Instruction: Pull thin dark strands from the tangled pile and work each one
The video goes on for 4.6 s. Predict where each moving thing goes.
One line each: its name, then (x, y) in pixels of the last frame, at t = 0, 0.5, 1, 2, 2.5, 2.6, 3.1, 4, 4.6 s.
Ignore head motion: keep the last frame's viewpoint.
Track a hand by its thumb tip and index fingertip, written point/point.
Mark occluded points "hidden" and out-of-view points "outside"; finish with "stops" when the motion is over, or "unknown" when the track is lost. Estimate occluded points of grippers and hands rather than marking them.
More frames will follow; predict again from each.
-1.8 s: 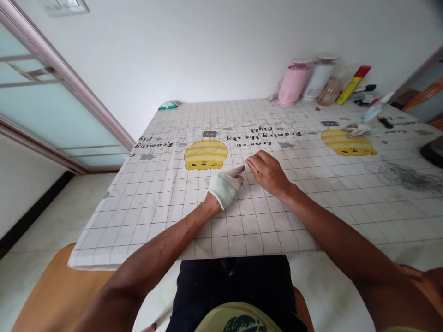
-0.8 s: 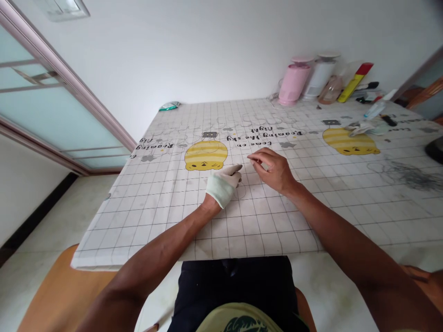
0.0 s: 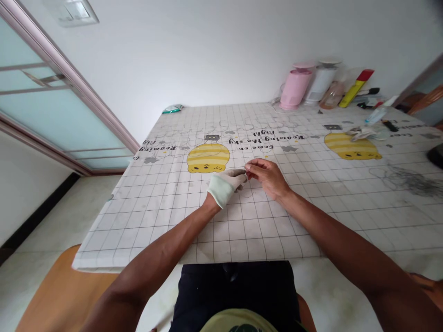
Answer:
thin dark strand: (247, 173) (247, 175) (242, 182) (243, 180) (243, 173) (242, 172) (243, 181) (243, 185) (236, 185)
left hand: (245, 176)/(249, 179) (246, 175)/(251, 176) (243, 173)/(245, 180) (244, 177)/(243, 184) (228, 156)/(233, 159) (224, 155)/(230, 159) (248, 178)/(248, 183) (246, 180)/(246, 185) (236, 172)/(237, 175)
right hand: (247, 167)/(246, 169) (248, 165)/(249, 167) (243, 169)/(241, 169) (242, 172)/(243, 175) (249, 169)/(248, 169) (250, 171)/(249, 171) (248, 177)/(247, 178) (244, 177)/(243, 178) (237, 182)/(239, 185)

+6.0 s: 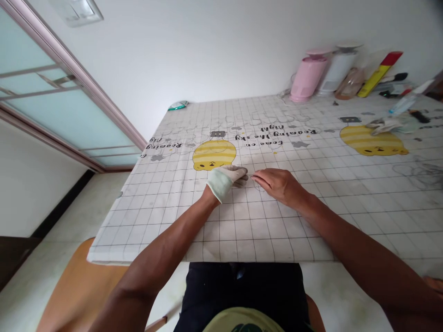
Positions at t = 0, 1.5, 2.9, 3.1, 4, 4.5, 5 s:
thin dark strand: (250, 181) (252, 174) (246, 185) (244, 186) (299, 143) (294, 140) hidden
left hand: (249, 171)/(247, 175) (246, 173)/(247, 173) (236, 160)/(240, 161) (238, 166)/(243, 167) (244, 169)/(245, 169) (241, 170)/(242, 170) (240, 171)/(241, 171)
right hand: (252, 181)/(255, 186) (262, 172)/(257, 173) (251, 181)/(243, 182) (248, 186)/(240, 188) (304, 138)/(300, 141) (299, 139)/(296, 140) (390, 158)/(379, 156)

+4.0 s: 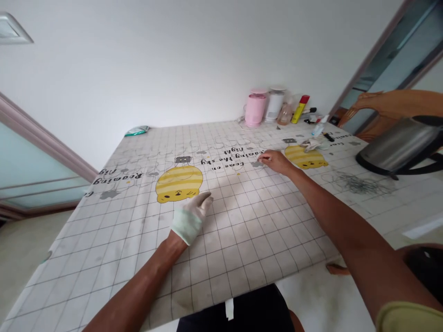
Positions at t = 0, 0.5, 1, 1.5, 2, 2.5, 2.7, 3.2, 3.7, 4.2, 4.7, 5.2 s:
thin dark strand: hidden hidden hidden hidden (351, 189) (303, 200) (282, 205) (270, 196) (269, 197) (236, 196) (219, 197) (222, 205)
left hand: (210, 197)/(212, 196) (208, 198)/(210, 196) (207, 198)/(209, 197) (209, 198)/(210, 197) (209, 198)/(209, 197) (212, 200)/(212, 198) (212, 200)/(212, 197) (213, 202)/(214, 198) (214, 202)/(214, 197) (230, 205)/(229, 201) (210, 196)/(214, 198) (216, 201)/(218, 208)
right hand: (260, 159)/(258, 161) (257, 159)/(254, 160) (318, 171)/(312, 170) (398, 201)/(390, 199) (357, 191)/(354, 194) unknown

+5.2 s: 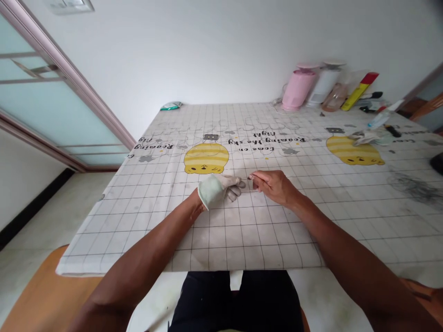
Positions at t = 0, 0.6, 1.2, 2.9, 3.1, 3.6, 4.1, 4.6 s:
thin dark strand: (247, 184) (246, 185) (237, 183) (251, 191) (251, 190) (244, 183) (241, 185) (239, 185)
left hand: (242, 179)/(243, 186) (237, 169)/(241, 168) (234, 172)/(239, 174) (239, 183)/(246, 177) (239, 184)/(245, 177) (235, 173)/(237, 164) (237, 174)/(239, 178) (238, 177)/(230, 187)
right hand: (251, 179)/(253, 188) (248, 180)/(253, 192) (240, 180)/(240, 182) (253, 176)/(249, 182) (252, 177)/(249, 183) (249, 178)/(247, 181) (247, 184)/(244, 187) (238, 185)/(242, 191)

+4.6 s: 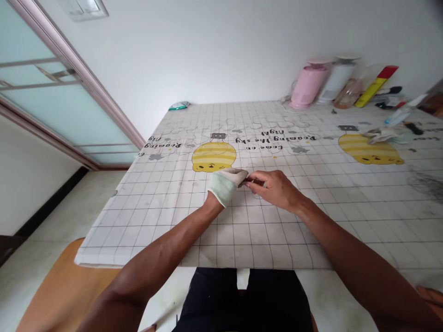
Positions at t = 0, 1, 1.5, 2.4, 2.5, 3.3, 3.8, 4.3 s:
thin dark strand: (248, 183) (255, 180) (257, 179) (254, 182) (253, 186) (253, 184) (265, 182) (264, 185)
left hand: (246, 174)/(239, 184) (250, 179)/(251, 186) (246, 177)/(247, 182) (249, 167)/(247, 162) (253, 169)/(251, 164) (246, 160)/(248, 172) (264, 180)/(253, 190) (250, 168)/(255, 176)
right hand: (247, 183)/(250, 189) (259, 171)/(260, 177) (263, 172)/(263, 177) (257, 181)/(258, 185) (255, 187)/(255, 189) (258, 181)/(259, 184) (265, 175)/(265, 178) (264, 179)/(265, 182)

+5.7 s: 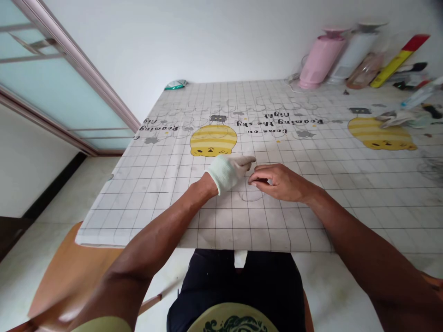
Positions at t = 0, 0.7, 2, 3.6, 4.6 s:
thin dark strand: (250, 188) (254, 185) (325, 138) hidden hidden
right hand: (254, 183)/(249, 189) (258, 176)/(255, 180) (331, 132)/(327, 136) outside outside

